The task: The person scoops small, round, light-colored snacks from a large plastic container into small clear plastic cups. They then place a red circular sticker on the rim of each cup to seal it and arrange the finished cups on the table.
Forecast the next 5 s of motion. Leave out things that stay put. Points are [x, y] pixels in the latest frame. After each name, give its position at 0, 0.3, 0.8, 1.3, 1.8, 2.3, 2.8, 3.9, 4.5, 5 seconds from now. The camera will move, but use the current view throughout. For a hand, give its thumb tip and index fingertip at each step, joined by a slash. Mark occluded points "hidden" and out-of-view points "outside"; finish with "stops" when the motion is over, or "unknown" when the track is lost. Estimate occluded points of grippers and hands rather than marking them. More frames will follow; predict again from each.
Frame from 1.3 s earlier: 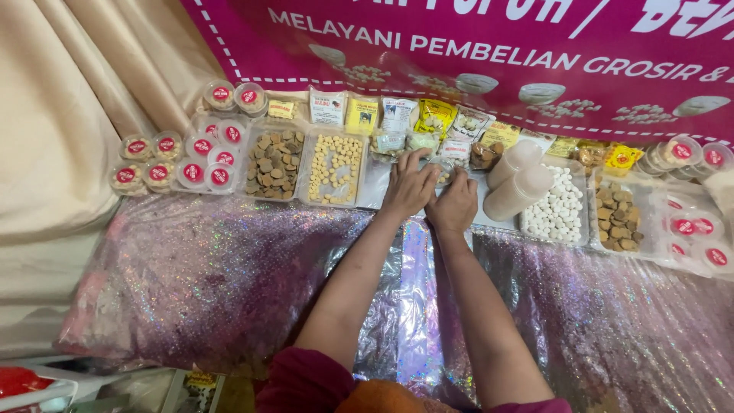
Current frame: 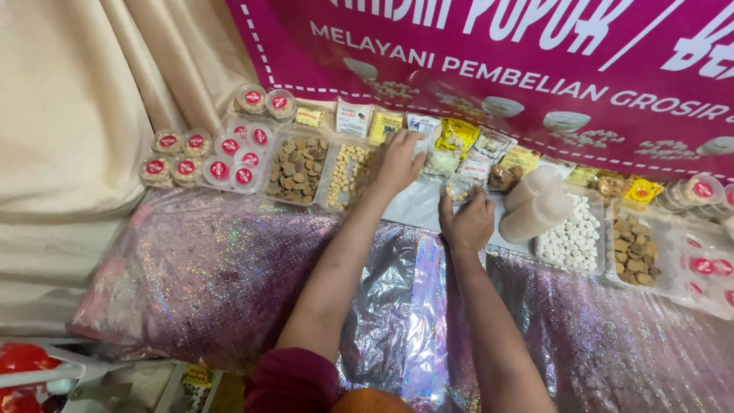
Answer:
left hand: [426, 156]/[425, 139] [368, 168]/[363, 155] [359, 168]/[357, 162] [357, 163]/[353, 156] [458, 180]/[454, 176] [460, 182]/[454, 183] [465, 192]/[462, 188] [458, 187]/[455, 186] [462, 188]/[460, 185] [454, 184]/[453, 177]

